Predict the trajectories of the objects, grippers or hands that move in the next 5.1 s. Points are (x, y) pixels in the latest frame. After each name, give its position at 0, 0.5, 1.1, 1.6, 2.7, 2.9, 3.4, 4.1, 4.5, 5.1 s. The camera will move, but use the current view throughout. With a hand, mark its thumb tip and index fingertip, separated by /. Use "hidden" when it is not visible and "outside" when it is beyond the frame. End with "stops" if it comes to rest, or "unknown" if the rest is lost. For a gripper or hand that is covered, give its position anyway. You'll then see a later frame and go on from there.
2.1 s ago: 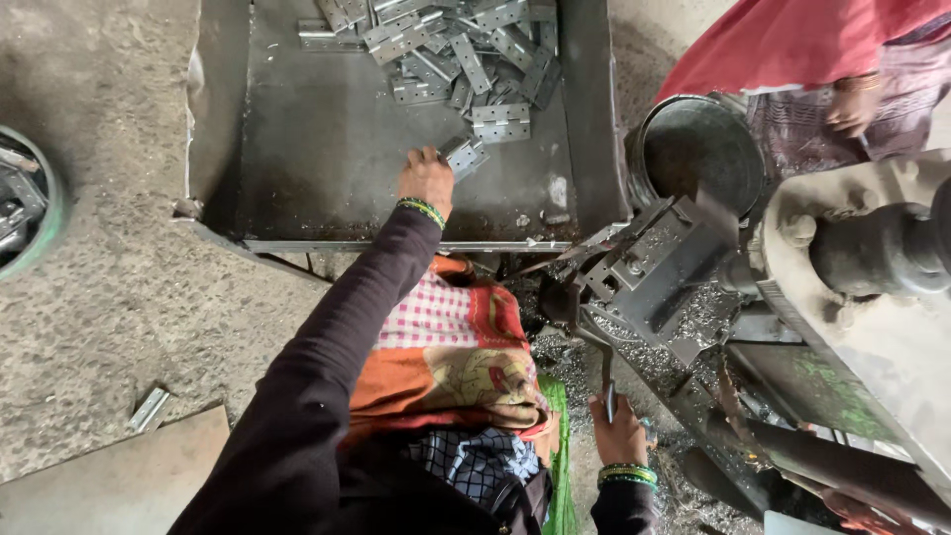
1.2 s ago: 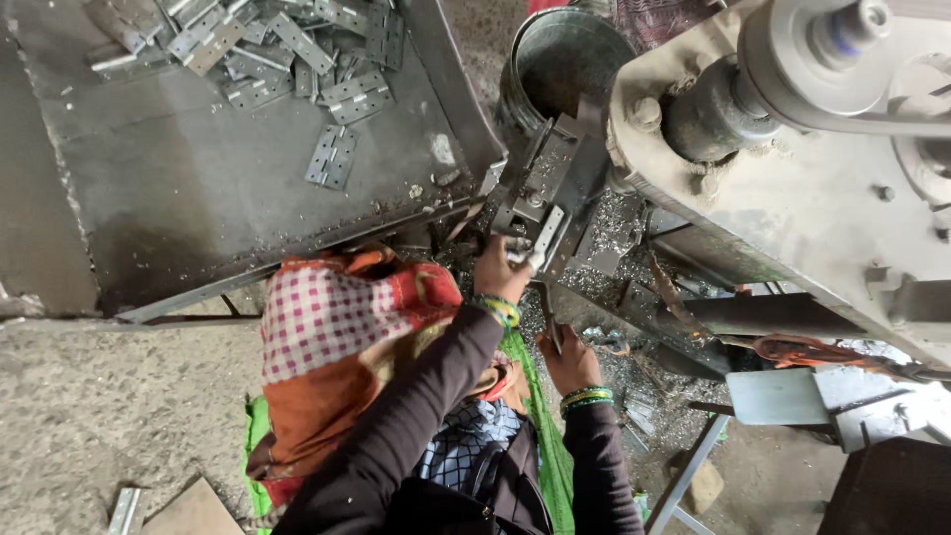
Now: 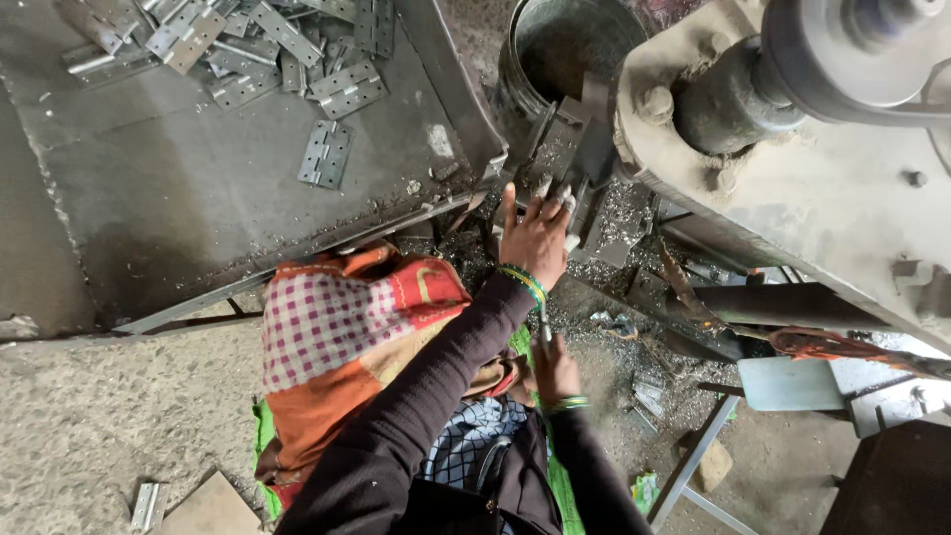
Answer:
steel butt hinge: (572, 202) (577, 187) (580, 169) (581, 168) (583, 151) (578, 212) (589, 203) (571, 200) (571, 201) (567, 194)
bent metal lever handle: (542, 315) (550, 307) (551, 304) (556, 301) (554, 302) (556, 305) (555, 304) (545, 311) (554, 306) (553, 306)
left hand: (554, 241)/(561, 203) (562, 233)/(568, 194) (569, 211)/(577, 176) (573, 213)/(576, 177) (588, 195)/(584, 157) (579, 259)/(562, 204) (583, 228)/(577, 203) (565, 245)/(563, 200) (558, 244)/(559, 212) (549, 235)/(564, 204)
right hand: (539, 339)/(550, 339) (544, 342)/(553, 333) (548, 337)/(560, 339) (555, 331)/(569, 335) (554, 333)/(560, 331) (551, 327)/(565, 329) (547, 325)/(562, 329) (540, 339)/(552, 338) (552, 337)/(562, 341) (550, 335)/(562, 336)

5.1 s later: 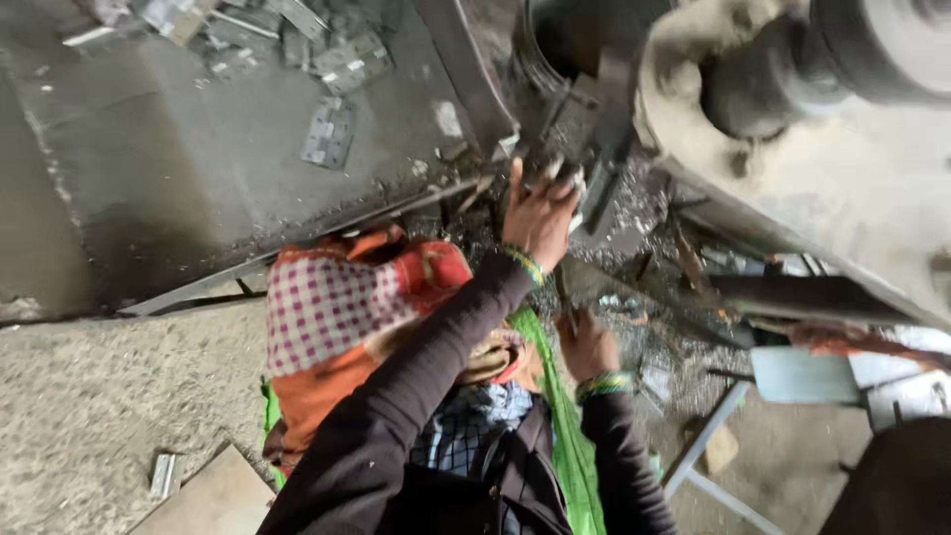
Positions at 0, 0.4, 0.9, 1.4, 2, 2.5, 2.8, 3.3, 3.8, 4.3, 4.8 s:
steel butt hinge: (580, 175) (590, 160) (592, 143) (601, 127) hidden hidden hidden hidden hidden hidden hidden
steel butt hinge: (328, 134) (328, 134) (328, 134) (328, 134) (328, 134) (328, 134) (336, 111) (327, 101) (310, 129) (311, 173) (330, 186)
bent metal lever handle: (562, 290) (548, 298) (550, 297) (547, 296) (564, 277) (562, 267) stops
left hand: (560, 218)/(577, 186) (562, 207)/(578, 178) (576, 186)/(587, 161) (588, 175)/(597, 150) (585, 193)/(594, 156) (365, 158)/(332, 127) (337, 132)/(312, 96) (355, 121)/(346, 92) (340, 140)/(313, 101) (328, 159)/(291, 130) (326, 181)/(329, 148)
right hand: (559, 319)/(571, 321) (540, 327)/(552, 326) (540, 328)/(552, 327) (544, 325)/(554, 325) (563, 311)/(578, 304) (561, 309)/(572, 300) (566, 309)/(573, 302) (565, 304)/(573, 301) (562, 302)/(571, 297) stops

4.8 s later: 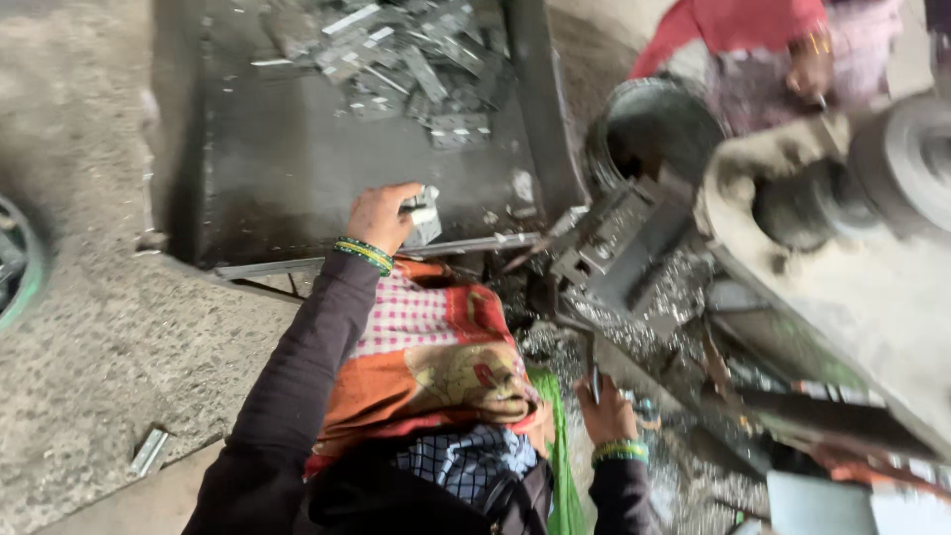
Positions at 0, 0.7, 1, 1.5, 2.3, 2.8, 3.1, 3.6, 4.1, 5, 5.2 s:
steel butt hinge: (422, 217) (564, 198) (587, 191) (581, 195) (620, 278) (636, 267) (633, 271) (633, 265) (628, 263) (648, 239) (649, 239)
bent metal lever handle: (590, 345) (591, 352) (591, 351) (591, 350) (591, 359) (579, 377) (595, 366) (589, 377) (577, 382) (585, 372) (575, 376)
left hand: (412, 215)/(423, 189) (550, 225)/(561, 206) (572, 231)/(601, 226) (564, 245)/(589, 241) (601, 320)/(618, 278) (617, 306)/(625, 275) (607, 307)/(621, 277) (607, 305)/(618, 284) (602, 305)/(626, 276) (632, 278)/(645, 252) (628, 278)/(645, 250)
right hand: (578, 383)/(591, 377) (578, 388)/(589, 385) (577, 386)/(593, 387) (578, 390)/(589, 389) (581, 388)/(596, 390) (564, 402)/(571, 405) (594, 401)/(595, 394) (580, 400)/(588, 407) (566, 395)/(574, 398) (573, 396)/(585, 404) (562, 402)/(570, 407)

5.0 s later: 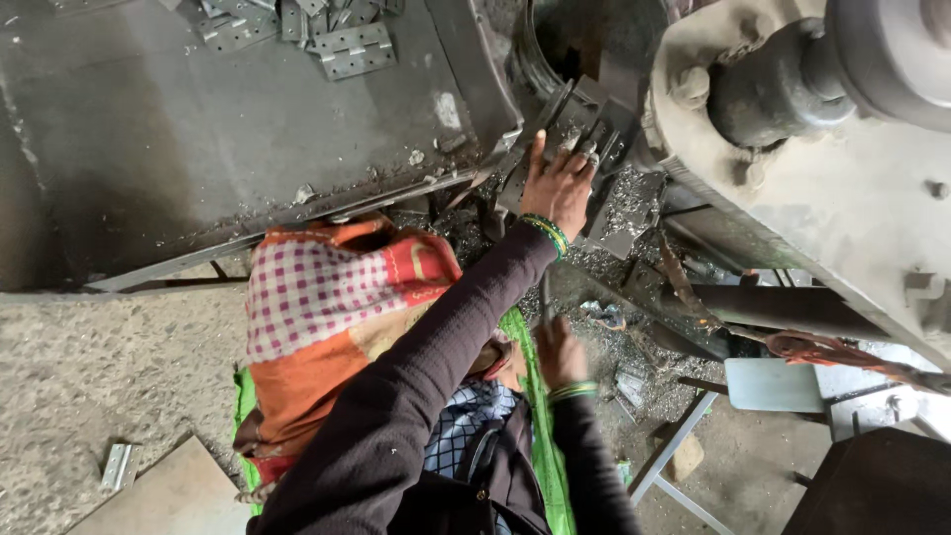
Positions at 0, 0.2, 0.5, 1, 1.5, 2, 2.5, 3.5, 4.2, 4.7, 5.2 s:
steel butt hinge: (590, 146) (591, 145) (595, 134) (573, 182) (549, 233) (576, 190) (572, 179) (572, 181) (576, 170) (584, 163) (592, 144)
bent metal lever handle: (545, 294) (536, 300) (547, 293) (538, 289) (532, 279) (532, 294) (543, 288) (543, 293) (548, 286) (549, 287) (541, 290)
left hand: (579, 191)/(589, 159) (575, 191)/(589, 157) (581, 180)/(595, 147) (587, 187)/(582, 151) (525, 234)/(540, 211) (574, 246)/(587, 213) (566, 225)/(569, 179) (560, 224)/(564, 188) (567, 216)/(574, 179) (563, 201)/(576, 171) (569, 189)/(582, 163)
right hand: (537, 321)/(550, 325) (527, 328)/(536, 331) (539, 322)/(548, 324) (528, 316)/(538, 311) (525, 312)/(538, 311) (527, 313)/(537, 306) (537, 322)/(542, 317) (537, 319)/(546, 320) (546, 325)/(548, 312) (546, 321)/(551, 318) (534, 323)/(538, 320)

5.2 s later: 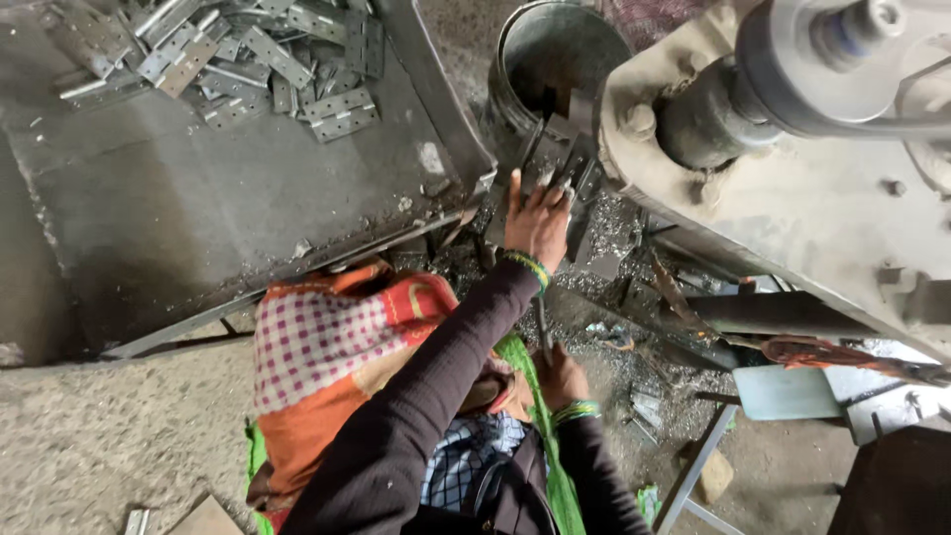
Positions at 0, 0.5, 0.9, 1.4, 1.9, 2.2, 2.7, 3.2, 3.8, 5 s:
steel butt hinge: (342, 114) (342, 114) (342, 114) (342, 114) (326, 111) (319, 163) (557, 223) (554, 226) (562, 208) (573, 186)
bent metal lever handle: (541, 320) (536, 323) (552, 314) (551, 292) (551, 294) (546, 292) (547, 301) (551, 311) stops
left hand: (554, 220)/(563, 194) (558, 214)/(566, 194) (574, 232)/(575, 189) (366, 148)/(350, 117) (321, 132)/(304, 118) (326, 167)/(304, 151) (535, 259)/(561, 239) (552, 271)/(549, 225) (564, 260)/(556, 211) (560, 234)/(565, 194)
right hand: (537, 353)/(540, 350) (527, 356)/(536, 345) (551, 339)/(563, 336) (548, 329)/(561, 320) (551, 332)/(560, 327) (546, 328)/(557, 322) (542, 333)/(558, 330) (548, 343)/(560, 343) (544, 355)/(549, 345) (548, 354)/(552, 346)

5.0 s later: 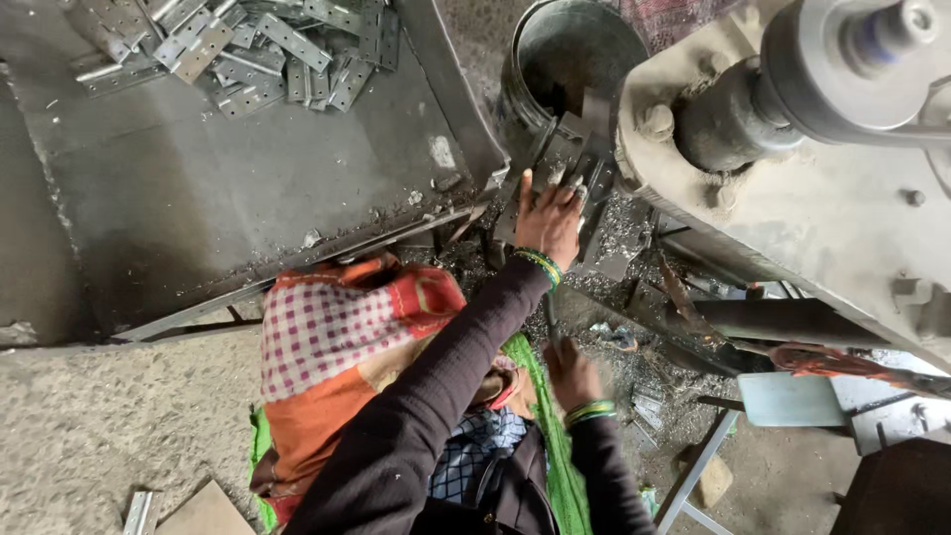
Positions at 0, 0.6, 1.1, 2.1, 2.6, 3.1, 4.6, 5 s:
steel butt hinge: (584, 184) (582, 177) (579, 176) (585, 175) (583, 159) (562, 231) (570, 209) (569, 214)
left hand: (569, 232)/(575, 191) (571, 226)/(574, 191) (566, 224)/(574, 191) (564, 223)/(577, 190) (571, 207)/(584, 177) (562, 276)/(556, 235) (565, 254)/(561, 215) (558, 261)/(561, 218)

